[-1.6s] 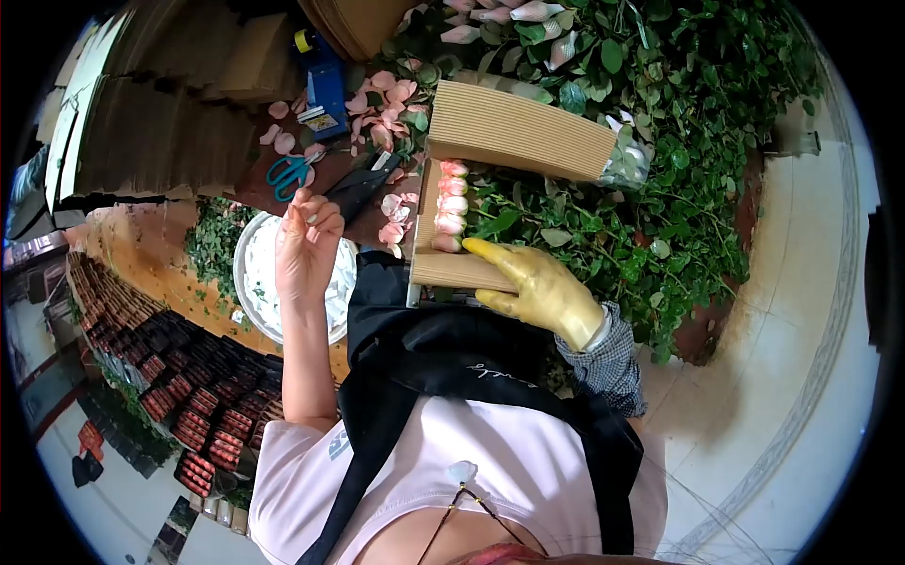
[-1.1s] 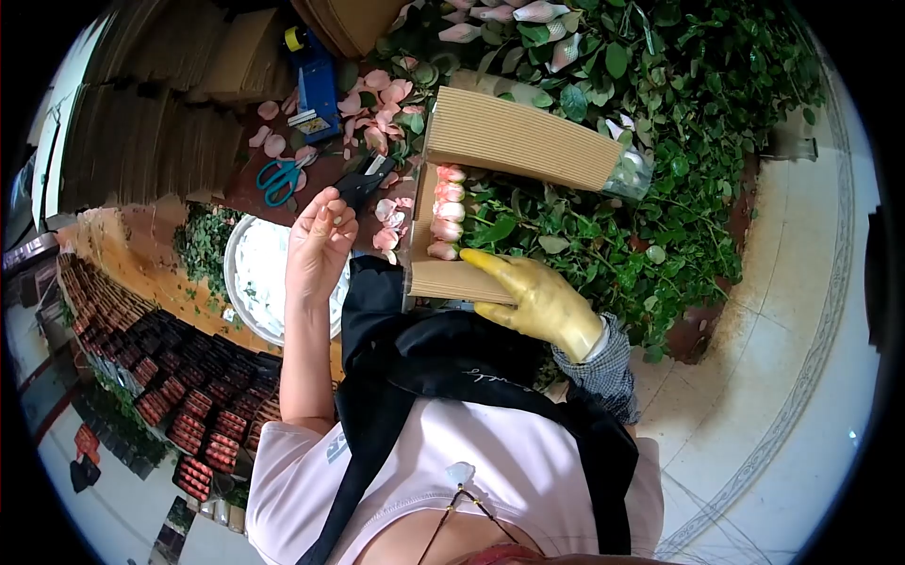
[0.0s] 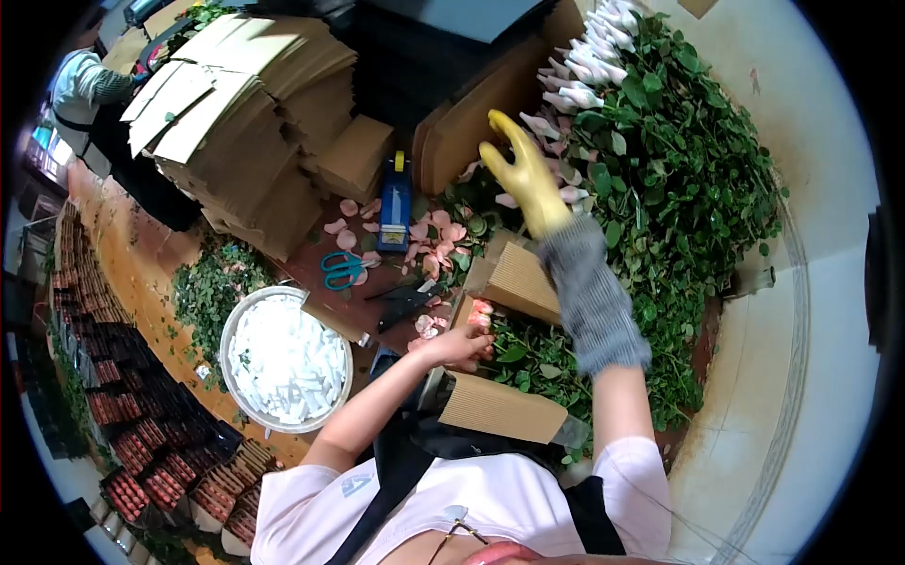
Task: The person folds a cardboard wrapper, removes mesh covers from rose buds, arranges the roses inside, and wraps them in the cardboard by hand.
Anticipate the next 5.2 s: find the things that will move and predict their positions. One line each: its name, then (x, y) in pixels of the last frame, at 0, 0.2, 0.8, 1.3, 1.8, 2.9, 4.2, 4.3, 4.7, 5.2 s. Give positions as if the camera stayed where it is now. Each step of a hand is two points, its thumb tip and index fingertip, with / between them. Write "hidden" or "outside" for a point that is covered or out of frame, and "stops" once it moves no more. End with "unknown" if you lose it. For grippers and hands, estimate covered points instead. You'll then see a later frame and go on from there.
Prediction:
large corrugated cardboard sheet: (481, 113) (495, 95) (597, 270) (535, 301) (530, 299) (522, 298) (519, 303) (526, 303) (504, 295) (523, 281)
small cardboard insert: (356, 150) (356, 150) (356, 150) (356, 150) (356, 150) (364, 145) (474, 341) (476, 350) (467, 312) (478, 322)
left hand: (492, 337)/(491, 342) (493, 334)/(491, 340) (468, 324)/(469, 347) (455, 350)/(436, 354) (466, 346)/(456, 328) (366, 170)/(361, 152) (473, 334)/(451, 328) (485, 329)/(466, 335) (467, 338)/(462, 329) (483, 346)/(477, 342)
right hand: (484, 149)/(498, 115) (449, 125)/(461, 99) (588, 372)/(581, 352) (517, 371)/(517, 330) (493, 355)/(486, 312) (496, 362)/(493, 313) (496, 357)/(494, 319) (495, 350)/(492, 318) (563, 409)/(542, 371) (590, 368)/(609, 326)

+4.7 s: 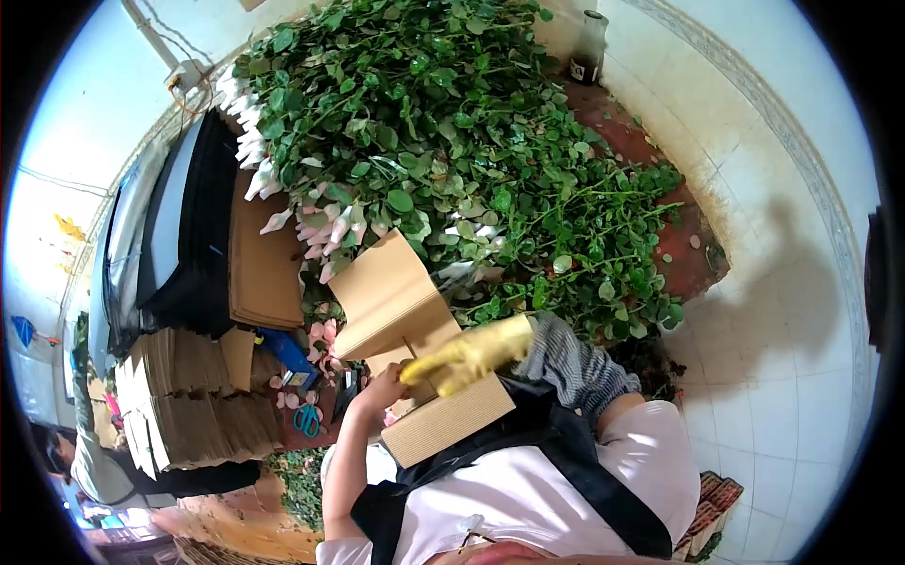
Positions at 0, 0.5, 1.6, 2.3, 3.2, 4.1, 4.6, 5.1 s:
large corrugated cardboard sheet: (399, 325) (389, 308) (398, 320) stops
pink rose with leafy stem: hidden hidden hidden hidden hidden (538, 143) (418, 410) (425, 392)
pink rose with leafy stem: hidden hidden (518, 229) (548, 116) (523, 211) (531, 163) (451, 365) (460, 358)
white mesh bud cover: hidden hidden hidden hidden hidden (483, 146) (376, 435) (392, 420)
white mesh bud cover: hidden hidden hidden (484, 86) (480, 227) (429, 327) (401, 379) (411, 380)
left hand: (407, 379)/(404, 375) (412, 378)/(414, 376) (409, 372)/(406, 372) (412, 372)/(407, 373) (410, 377)/(406, 374) (411, 376)/(405, 374) (387, 364)/(408, 363) (407, 387)/(414, 374)
right hand: (442, 396)/(410, 380) (415, 353)/(387, 314) (530, 226)/(521, 218) (591, 155)/(588, 136) (566, 182)/(556, 171) (577, 165)/(564, 156) (481, 347)/(479, 343) (481, 354)/(470, 344)

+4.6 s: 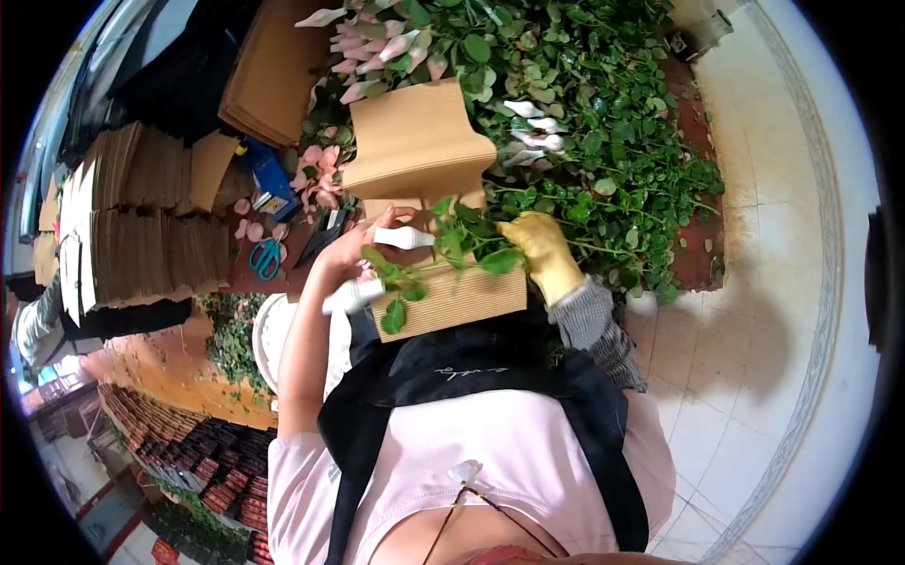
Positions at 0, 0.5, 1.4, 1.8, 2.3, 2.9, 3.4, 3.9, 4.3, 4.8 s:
pink rose with leafy stem: (410, 280) (421, 261) (444, 258) stops
pink rose with leafy stem: (460, 240) (463, 236) (471, 214) (456, 230) (437, 243) stops
pink rose with leafy stem: hidden hidden hidden hidden (578, 157) (592, 156) (590, 140) (480, 175) (452, 202) (455, 227)
white mesh bud cover: (353, 297) (377, 283) (419, 258) stops
white mesh bud cover: (404, 237) (406, 241) (393, 213) (404, 223) hidden hidden (414, 247) (414, 247) (414, 247) hidden
white mesh bud cover: hidden hidden hidden hidden (550, 141) (540, 143) (514, 147) (417, 186) (382, 209) (405, 231)
left hand: (396, 214)/(414, 221) (410, 249)/(419, 236) (415, 265)/(418, 249) (415, 267)/(418, 257) (414, 270)/(419, 241) (418, 268)/(422, 238) (415, 270)/(417, 240) (415, 269)/(416, 236) (417, 269)/(412, 234) (411, 253)/(408, 236)
right hand: (509, 233)/(507, 228) (494, 241)/(486, 226) (547, 215)/(535, 205) (545, 235)/(537, 235) (537, 236)/(534, 223) (637, 162)/(638, 155) (657, 174)/(659, 149) (542, 185)/(537, 167) (524, 212)/(515, 200) (505, 235)/(496, 225)

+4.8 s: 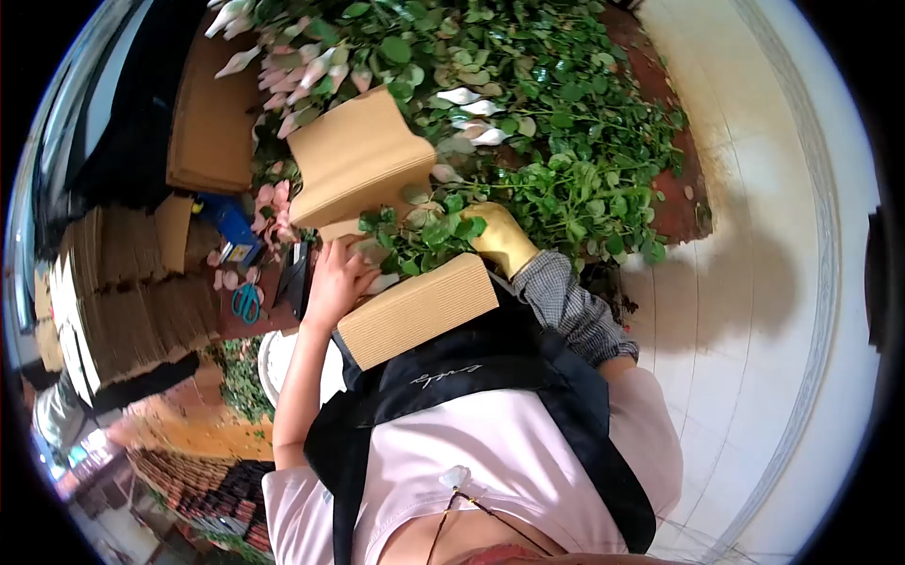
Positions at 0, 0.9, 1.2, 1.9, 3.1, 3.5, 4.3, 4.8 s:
pink rose with leafy stem: (512, 110) (512, 110) (544, 89) (412, 209) (385, 210) stops
pink rose with leafy stem: hidden hidden hidden (515, 136) (529, 154) (620, 117) (390, 213) (349, 226)
white mesh bud cover: (368, 249) hidden hidden hidden hidden hidden hidden (344, 255)
white mesh bud cover: (481, 107) (481, 107) (491, 88) (349, 221) hidden (341, 220) stops
white mesh bud cover: hidden hidden hidden hidden (469, 145) (520, 54) (299, 259) (271, 252)
left hand: (372, 272)/(365, 256) (368, 275)/(365, 254) (367, 275)/(365, 253) (371, 271)/(355, 247) (368, 275)/(356, 252) (366, 272)/(352, 239) (361, 273)/(348, 245) (349, 291)/(344, 291)
right hand: (466, 231)/(454, 223) (580, 121)/(585, 100) (619, 109)/(619, 99) (491, 206)/(488, 206) (580, 167)/(578, 158) (689, 176)/(686, 159) (482, 218)/(465, 192) (390, 274)/(393, 268)

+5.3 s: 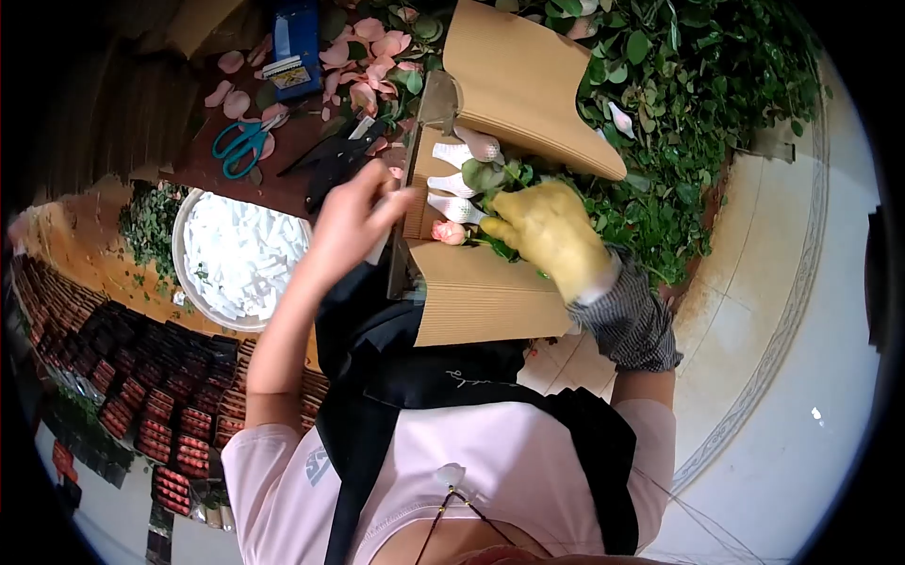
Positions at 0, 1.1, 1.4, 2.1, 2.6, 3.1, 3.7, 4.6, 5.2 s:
pink rose with leafy stem: (479, 216) (451, 206) (451, 206) (451, 206) (451, 206) (451, 206) (451, 206) (448, 210) (450, 218)
pink rose with leafy stem: (481, 185) (482, 189) (466, 180) stops
pink rose with leafy stem: (499, 155) (499, 155) (499, 155) (500, 152) (483, 149) (464, 145) stops
pink rose with leafy stem: (478, 161) (478, 161) (478, 161) (510, 155) (514, 156) (509, 155) (498, 150) (487, 151) (487, 151)
white mesh bud cover: (451, 185) (469, 187) (361, 159) hidden hidden hidden hidden hidden hidden
white mesh bud cover: (478, 143) (478, 143) (478, 143) (446, 145) hidden hidden hidden hidden hidden
white mesh bud cover: (452, 154) (452, 154) (452, 154) (452, 154) (489, 158) (493, 158) (177, 275) hidden hidden
left hand: (406, 197)/(385, 198) (452, 183)/(436, 176) (345, 162)/(336, 175) (416, 153)/(411, 151) (462, 162)/(448, 161) (479, 174)/(457, 175) (179, 261)/(182, 254) (416, 207)/(423, 191) (412, 205)/(421, 194)
right hand: (488, 226)/(500, 214) (489, 198)/(504, 196) (495, 194)/(509, 188) (496, 164)/(496, 161) (510, 173)/(521, 172) (509, 169)/(517, 165) (506, 169)/(519, 168) (476, 239)/(479, 208) (484, 241)/(473, 211)

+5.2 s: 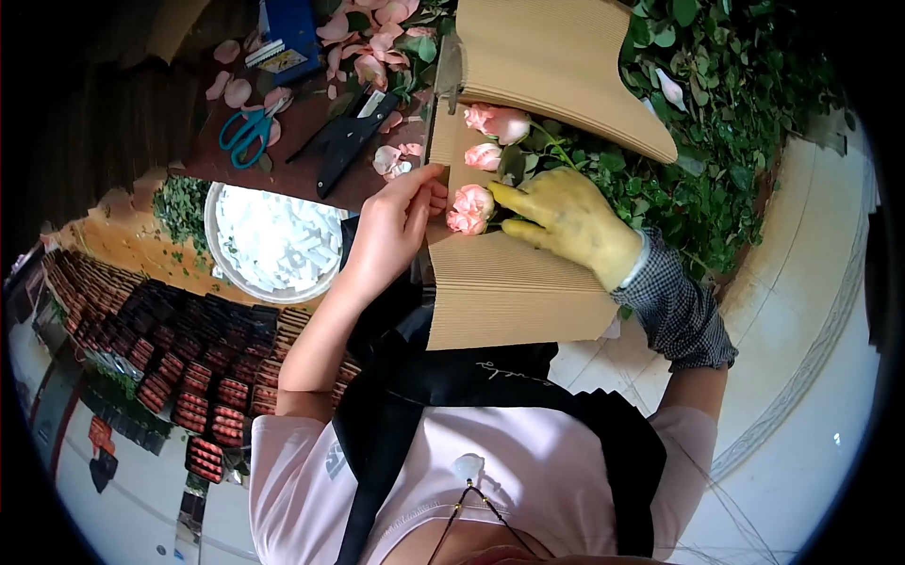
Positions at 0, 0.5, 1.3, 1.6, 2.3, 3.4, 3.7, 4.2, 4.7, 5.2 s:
pink rose with leafy stem: (481, 119) (481, 119) (481, 119) (481, 119) hidden (483, 149) (486, 148) (481, 146) (485, 152) (478, 153)
pink rose with leafy stem: (509, 126) (509, 126) (509, 126) (509, 126) (496, 122) (499, 125) (504, 126) (493, 127) (496, 140) (482, 128)
left hand: (428, 189)/(439, 175) (461, 197)/(457, 186) (452, 202)/(445, 171) (474, 231)/(473, 205) (473, 228)/(471, 209) (437, 155)/(438, 144) (474, 158)/(454, 131) (472, 163)/(450, 128) (481, 163)/(464, 134) (432, 148)/(426, 130)
right hand: (512, 227)/(499, 192) (518, 227)/(491, 187) (491, 219)/(505, 195) (516, 185)/(526, 167) (521, 167)/(525, 155) (520, 172)/(518, 148) (520, 173)/(523, 151) (531, 171)/(529, 149) (528, 184)/(518, 140) (513, 173)/(504, 138)

